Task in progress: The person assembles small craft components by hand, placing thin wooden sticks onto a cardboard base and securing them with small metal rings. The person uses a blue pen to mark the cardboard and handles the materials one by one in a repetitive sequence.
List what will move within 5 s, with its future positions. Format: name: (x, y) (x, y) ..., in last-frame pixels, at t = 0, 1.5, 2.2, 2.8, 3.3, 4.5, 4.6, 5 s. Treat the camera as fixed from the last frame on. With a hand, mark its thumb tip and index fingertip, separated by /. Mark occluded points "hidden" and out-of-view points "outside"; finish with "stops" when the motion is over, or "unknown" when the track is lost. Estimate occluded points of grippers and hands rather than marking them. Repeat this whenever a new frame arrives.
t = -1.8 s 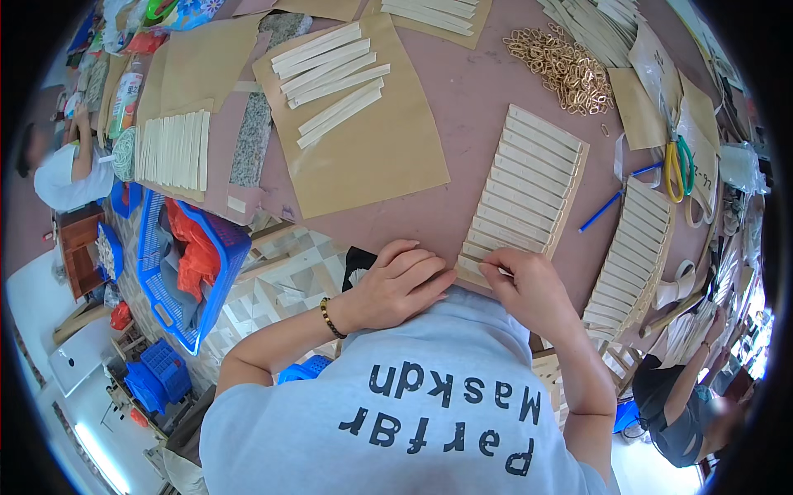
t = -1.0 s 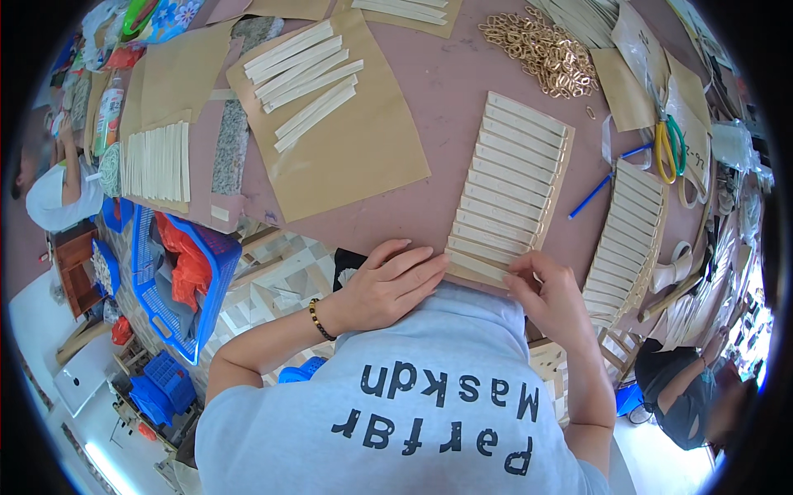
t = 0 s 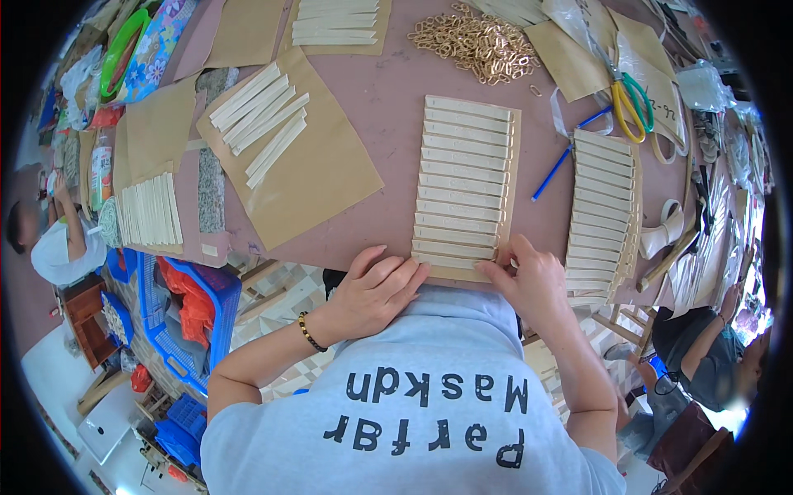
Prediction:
blue pen: (553, 173) (553, 173) (553, 173) (553, 173) (547, 179) (505, 280) stops
left hand: (409, 297)/(424, 268) (462, 255)/(458, 227) (480, 207)/(472, 180) (491, 170)/(480, 125) (466, 193)/(468, 156) (451, 229)/(453, 193) unknown
right hand: (483, 268)/(509, 263) (545, 181)/(543, 188) (554, 173)/(555, 180) (572, 178)/(571, 165) (555, 186)/(557, 175) (475, 265)/(482, 256) stops

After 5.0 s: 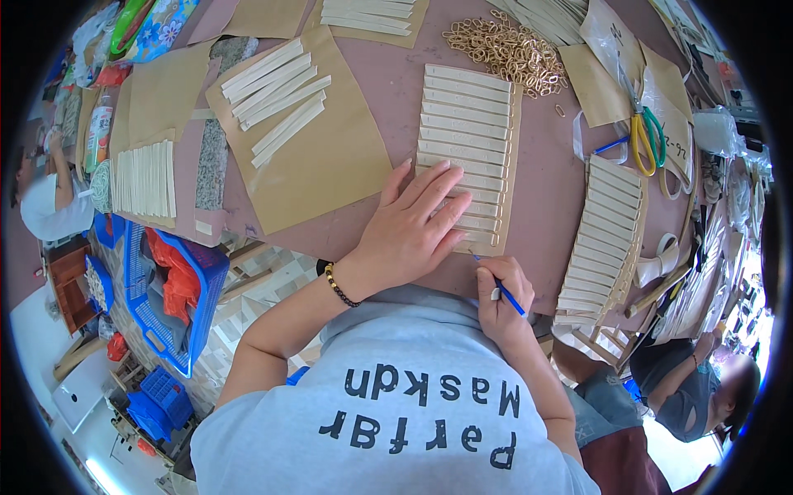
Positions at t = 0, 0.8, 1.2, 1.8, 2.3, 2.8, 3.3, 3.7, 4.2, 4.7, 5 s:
cardboard card filled with strips: (468, 158) (468, 158) (462, 159) (468, 195) (595, 242) (605, 246) (613, 242) stops
blue pen: (503, 290) (538, 292) (545, 232) (528, 226) (645, 288) (664, 287) (668, 250) (541, 175) (532, 116) stops
small brown cardboard card: (592, 85) (592, 85) (592, 85) (592, 85) (592, 85) (605, 92) (549, 155) (446, 227) stops
cream strip: hidden hidden hidden hidden hidden hidden hidden hidden (541, 202) (555, 186) (531, 185)
right hand: (476, 270)/(483, 264) (510, 257)/(512, 250) (510, 212)/(517, 196) (487, 209)/(508, 196) (614, 256)/(625, 257) (634, 254)/(646, 251) (621, 216)/(636, 200) (524, 191)/(542, 158) (530, 194)/(536, 184) (552, 188)/(548, 173) (526, 176)/(522, 158)

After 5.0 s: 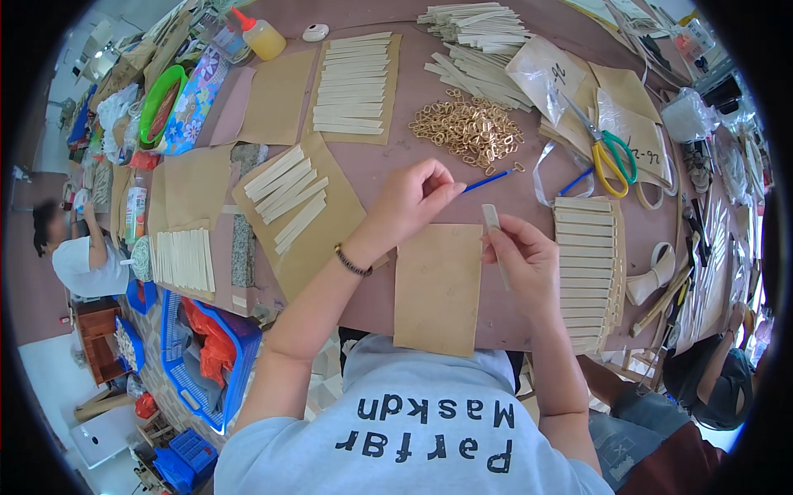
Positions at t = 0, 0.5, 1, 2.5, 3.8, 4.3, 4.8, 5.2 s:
cream strip: (498, 241) (453, 240) (449, 248) (453, 251) (464, 226) (462, 225) (468, 230) (500, 213)
small gold ring: (461, 187) (428, 223) (426, 232) (433, 249) (428, 236) (423, 231) (431, 239) (480, 241)
left hand: (458, 186)/(446, 191) (425, 232)/(422, 226) (420, 236)/(417, 231) (423, 258)/(420, 246) (427, 242)/(437, 235) (420, 234)/(430, 228) (428, 246)/(437, 231) (448, 298)/(442, 247)
right hand: (491, 235)/(488, 220) (452, 246)/(458, 240) (447, 251)/(452, 247) (446, 258)/(445, 243) (464, 226)/(452, 224) (465, 225)/(452, 221) (472, 232)/(457, 222) (510, 209)/(496, 192)

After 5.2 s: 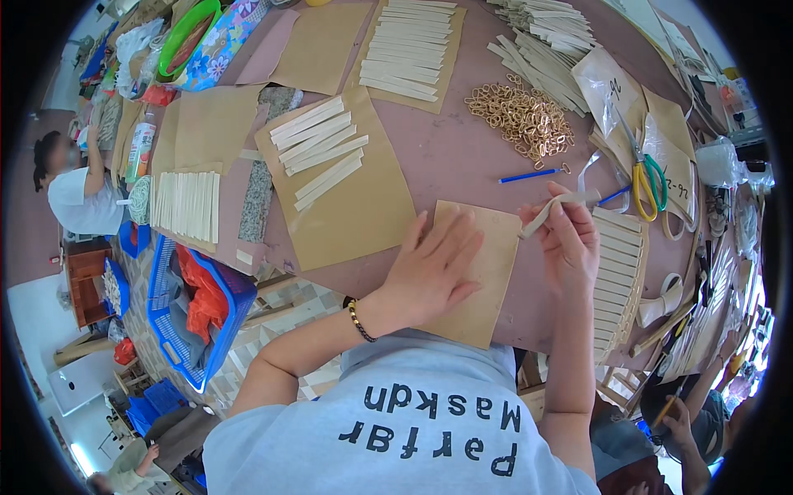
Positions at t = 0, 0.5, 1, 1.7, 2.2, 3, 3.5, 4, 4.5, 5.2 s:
cream strip: (549, 210) (499, 210) stops
small bunch of cream strips: (328, 181) (328, 181) (328, 181) (328, 181) (328, 181) (346, 197) (362, 221) (386, 239) (422, 212) (426, 221)
cream strip: (327, 155) (327, 155) (327, 155) (327, 155) (327, 155) (327, 155) (341, 182) (325, 180) (346, 175) (345, 197)
cream strip: hidden hidden hidden hidden hidden (337, 164) (356, 200) (338, 187) (366, 210) (366, 210)
left hand: (472, 286)/(478, 232) (472, 286)/(473, 234) (472, 285)/(469, 231) (471, 276)/(466, 231) (471, 273)/(468, 227) (315, 210)/(302, 180) (323, 219)/(328, 196) (318, 212)/(314, 196) (322, 208)/(323, 196) (350, 237)/(330, 196)
right hand: (557, 208)/(545, 188) (504, 216)/(498, 215) (492, 209)/(496, 221) (527, 220)/(530, 222) (528, 220)/(535, 211) (348, 232)/(345, 185) (379, 249)/(369, 213) (405, 245)/(399, 235) (423, 225)/(429, 207) (425, 232)/(432, 208)

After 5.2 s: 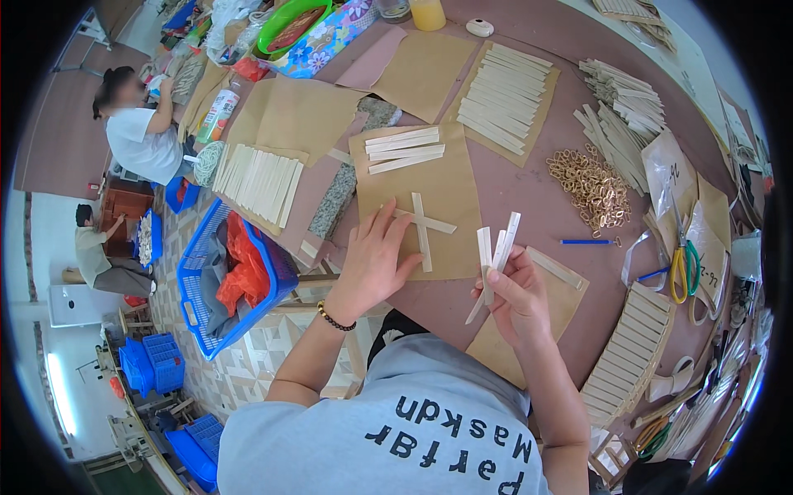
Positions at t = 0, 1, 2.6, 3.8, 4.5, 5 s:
small bunch of cream strips: (494, 262) (460, 256) (579, 287) (555, 275) (547, 274) (543, 289)
small gold ring: hidden hidden hidden (535, 254) (532, 266) (518, 284)
left hand: (414, 259)/(407, 217) (394, 228)/(396, 218) (576, 221)/(576, 216) (527, 259)/(527, 251) (525, 273)/(525, 267) (507, 284)/(517, 278)
right hand: (490, 272)/(499, 252) (458, 260)/(463, 245) (572, 281)/(569, 278) (547, 274)/(549, 271) (536, 275)/(542, 268) (533, 294)/(536, 282)

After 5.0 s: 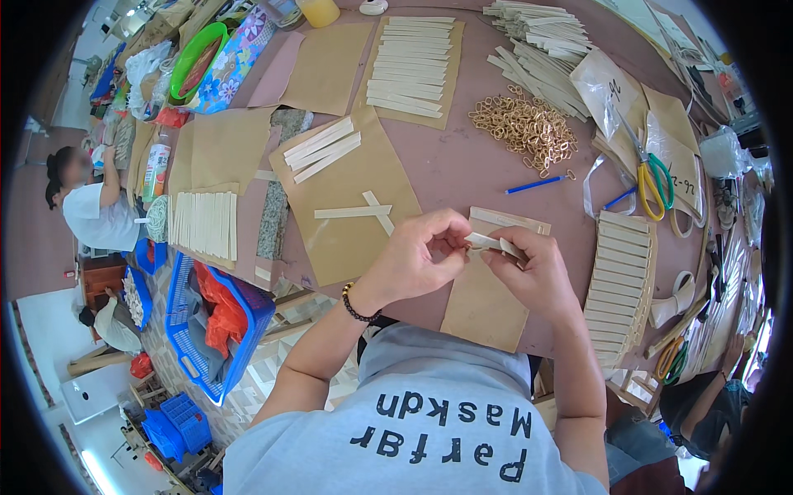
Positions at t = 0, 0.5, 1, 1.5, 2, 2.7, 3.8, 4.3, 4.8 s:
small bunch of cream strips: (499, 246) (497, 248) (571, 213) (536, 255) (527, 228) (508, 222) (545, 224) (542, 227) (511, 228)
cream strip: hidden hidden (501, 238) (508, 236) (501, 224) (483, 226) (508, 230) stops
small gold ring: (471, 249) (478, 251) (463, 237) (490, 260) hidden hidden hidden hidden hidden
small gold ring: hidden hidden hidden hidden hidden hidden hidden (516, 175) (492, 202)
left hand: (459, 253)/(468, 243) (464, 258)/(470, 250) (458, 243)/(463, 226) (484, 266)/(493, 258) (481, 285)/(481, 246) (481, 286)/(478, 248) (496, 228)/(492, 213) (507, 178)/(504, 175) (485, 213)/(484, 209)
right hand: (490, 255)/(491, 241) (490, 256)/(488, 247) (540, 218)/(540, 220) (515, 242)/(508, 242) (525, 230)/(523, 241) (499, 233)/(510, 248) (541, 229)/(544, 232) (538, 229)/(536, 229) (509, 232)/(511, 228)

